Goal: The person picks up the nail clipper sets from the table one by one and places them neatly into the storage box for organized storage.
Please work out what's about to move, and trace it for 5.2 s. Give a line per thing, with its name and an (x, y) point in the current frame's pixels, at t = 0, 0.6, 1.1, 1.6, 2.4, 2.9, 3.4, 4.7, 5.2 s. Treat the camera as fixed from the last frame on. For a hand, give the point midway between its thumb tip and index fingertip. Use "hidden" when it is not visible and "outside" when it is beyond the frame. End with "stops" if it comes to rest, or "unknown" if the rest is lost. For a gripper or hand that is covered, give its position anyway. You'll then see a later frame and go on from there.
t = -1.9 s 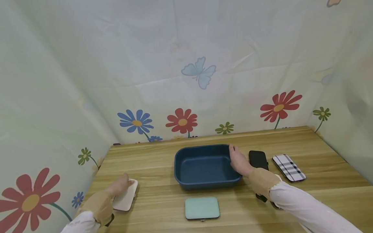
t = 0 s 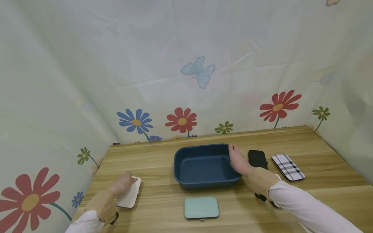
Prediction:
white nail clipper case: (129, 192) (130, 194) (130, 190) (133, 187) (136, 185) (137, 183) (138, 182) (140, 177) (141, 175)
left hand: (138, 176) (139, 176) (139, 174) (141, 171) (143, 169) (144, 168) (144, 168) (146, 164) (146, 161)

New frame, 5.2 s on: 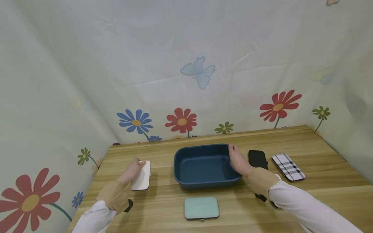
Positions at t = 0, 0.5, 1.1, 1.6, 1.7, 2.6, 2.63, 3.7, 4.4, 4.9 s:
white nail clipper case: (141, 175) (142, 173) (143, 169) (146, 167) (147, 167) (152, 165) (153, 165) (162, 161) (168, 159) (171, 157)
left hand: (147, 161) (148, 159) (149, 156) (151, 154) (152, 154) (157, 152) (158, 152) (166, 148) (172, 145) (176, 143)

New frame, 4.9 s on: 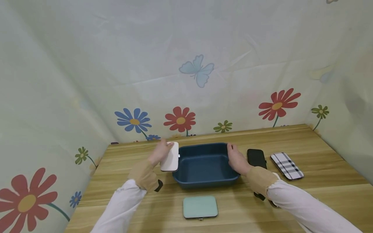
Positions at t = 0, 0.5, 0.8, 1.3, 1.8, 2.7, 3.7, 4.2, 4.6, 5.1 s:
white nail clipper case: (170, 157) (174, 157) (176, 158) (179, 159) (181, 160) (185, 162) (187, 163) (187, 166) (187, 167) (187, 169)
left hand: (174, 142) (178, 143) (180, 143) (184, 148) (187, 148) (190, 151) stops

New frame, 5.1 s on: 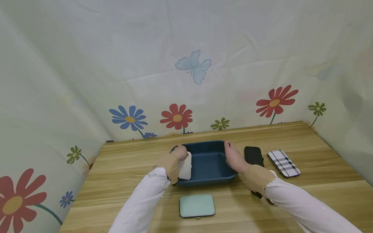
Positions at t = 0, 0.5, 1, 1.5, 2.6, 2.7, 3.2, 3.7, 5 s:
left hand: (189, 150) (189, 154) (188, 153) (190, 158) (192, 160) (192, 159) (191, 159) (190, 155) (193, 147)

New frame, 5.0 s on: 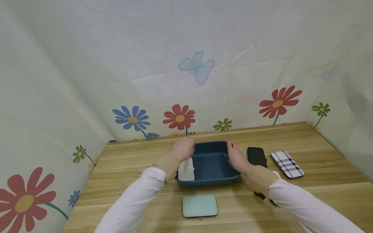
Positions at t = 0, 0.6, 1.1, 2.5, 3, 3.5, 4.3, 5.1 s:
left hand: (196, 147) (200, 149) (205, 151) (221, 174) (225, 179) (225, 185) (220, 189) (215, 193)

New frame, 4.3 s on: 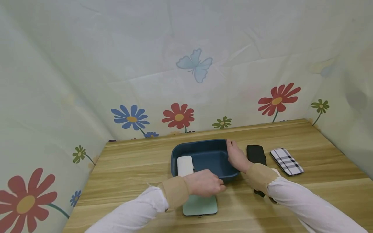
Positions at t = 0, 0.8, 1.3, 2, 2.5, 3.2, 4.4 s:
left hand: (219, 187) (214, 191) (213, 193) (211, 199) stops

